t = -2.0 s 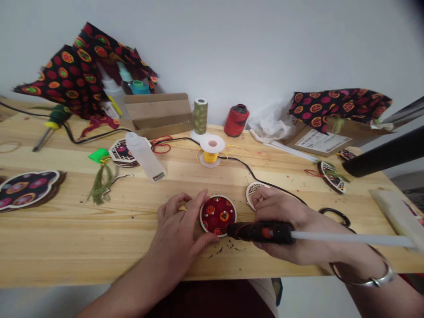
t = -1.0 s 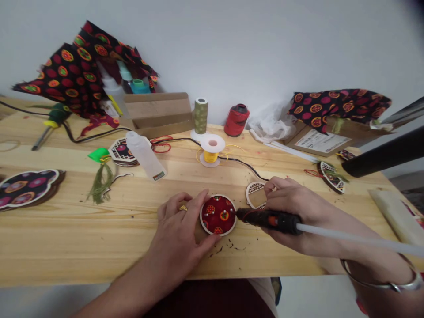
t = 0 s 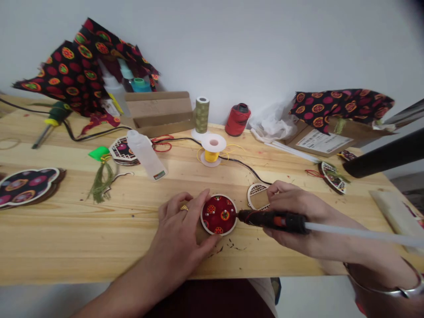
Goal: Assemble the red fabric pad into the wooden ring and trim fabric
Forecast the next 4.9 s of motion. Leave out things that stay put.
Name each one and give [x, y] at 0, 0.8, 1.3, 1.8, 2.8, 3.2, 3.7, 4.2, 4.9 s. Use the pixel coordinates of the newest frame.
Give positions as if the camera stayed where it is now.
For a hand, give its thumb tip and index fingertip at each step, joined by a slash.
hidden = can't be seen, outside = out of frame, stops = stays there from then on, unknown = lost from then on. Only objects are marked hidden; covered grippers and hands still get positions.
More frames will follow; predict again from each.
black hot glue gun: [276, 221] [273, 227] [266, 230] [266, 230] [265, 229] [260, 229] [267, 228] [266, 230] [270, 231]
right hand: [268, 226]/[271, 234] [268, 234]/[281, 241] [263, 238]/[283, 248] unknown

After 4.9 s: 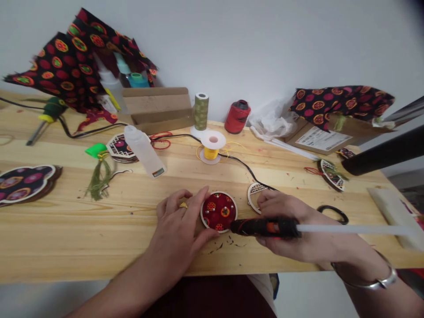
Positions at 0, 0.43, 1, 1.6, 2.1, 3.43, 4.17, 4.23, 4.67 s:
black hot glue gun: [269, 227] [274, 224] [264, 229] [270, 229] [266, 206] [270, 240] [281, 223] [283, 214] [269, 184]
right hand: [262, 233]/[281, 247] [268, 229]/[286, 244] [261, 236]/[277, 249] [265, 233]/[278, 245] [256, 211]/[258, 216] [268, 241]/[274, 252] [277, 224]/[282, 234] [280, 214]/[284, 223] [282, 172]/[278, 179]

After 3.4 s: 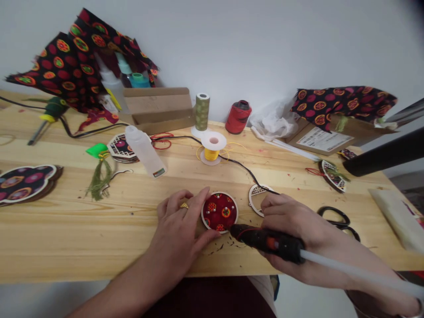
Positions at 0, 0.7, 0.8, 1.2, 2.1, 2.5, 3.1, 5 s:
black hot glue gun: [271, 241] [284, 224] [286, 215] [272, 184] [273, 164] [263, 156] stops
black scissors: [335, 222] [335, 222] [335, 222] [335, 222] [335, 222] [333, 224] hidden [353, 214]
right hand: [269, 243]/[275, 254] [279, 225]/[284, 236] [282, 215]/[286, 224] [284, 173]/[279, 180] [296, 171]/[278, 169] [340, 215]/[333, 218] unknown

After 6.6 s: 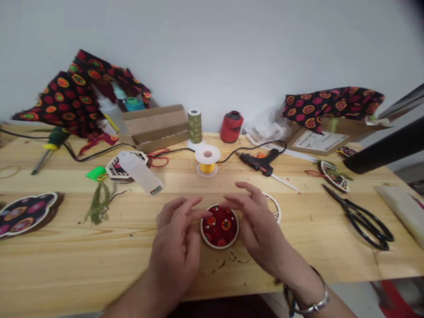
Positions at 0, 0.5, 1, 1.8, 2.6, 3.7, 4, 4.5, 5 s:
left hand: [191, 222]/[202, 200] [193, 227]/[204, 203] [193, 228]/[208, 207] [195, 229]/[209, 206] [196, 229]/[213, 213] [185, 244]/[203, 220] [186, 244]/[205, 217] [187, 243]/[207, 215] [187, 241]/[204, 213]
right hand: [247, 216]/[227, 197] [243, 220]/[217, 204] [242, 221]/[217, 204] [248, 215]/[228, 203] [249, 225]/[229, 212] [259, 227]/[236, 217] stops

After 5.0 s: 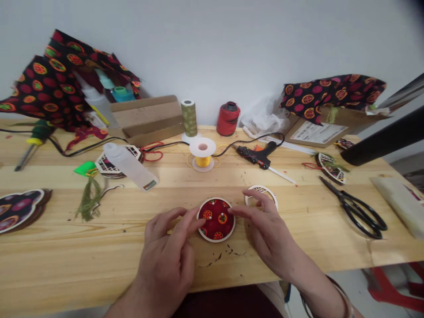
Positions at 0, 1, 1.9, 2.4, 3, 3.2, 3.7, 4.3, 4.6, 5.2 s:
left hand: [182, 237]/[199, 208] [212, 233]/[199, 194] [211, 231]/[202, 194] [212, 232]/[202, 195] [212, 232]/[202, 196] [212, 232]/[202, 196] [211, 232]/[204, 197] [207, 231]/[206, 202] [206, 231]/[211, 211] [207, 232]/[212, 214]
right hand: [256, 221]/[232, 212] [230, 231]/[228, 202] [229, 229]/[229, 201] [226, 230]/[229, 201] [227, 229]/[228, 201] [227, 230]/[228, 202] [229, 231]/[228, 202] [217, 193]/[216, 199] [215, 199]/[213, 203] [215, 199]/[215, 205]

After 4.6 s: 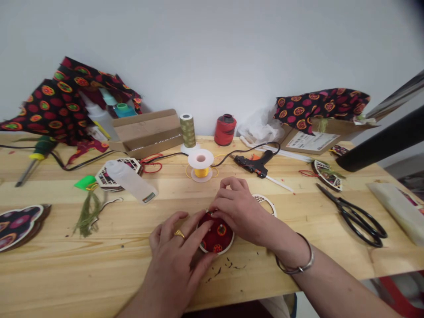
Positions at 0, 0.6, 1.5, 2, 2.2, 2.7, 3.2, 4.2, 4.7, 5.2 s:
right hand: [214, 210]/[213, 214] [214, 210]/[215, 216] [216, 209]/[214, 212] [218, 208]/[214, 210] [215, 207]/[214, 210] [217, 205]/[213, 210] [215, 208]/[213, 213] [215, 207]/[217, 209] [221, 201]/[218, 206] [230, 190]/[237, 203]

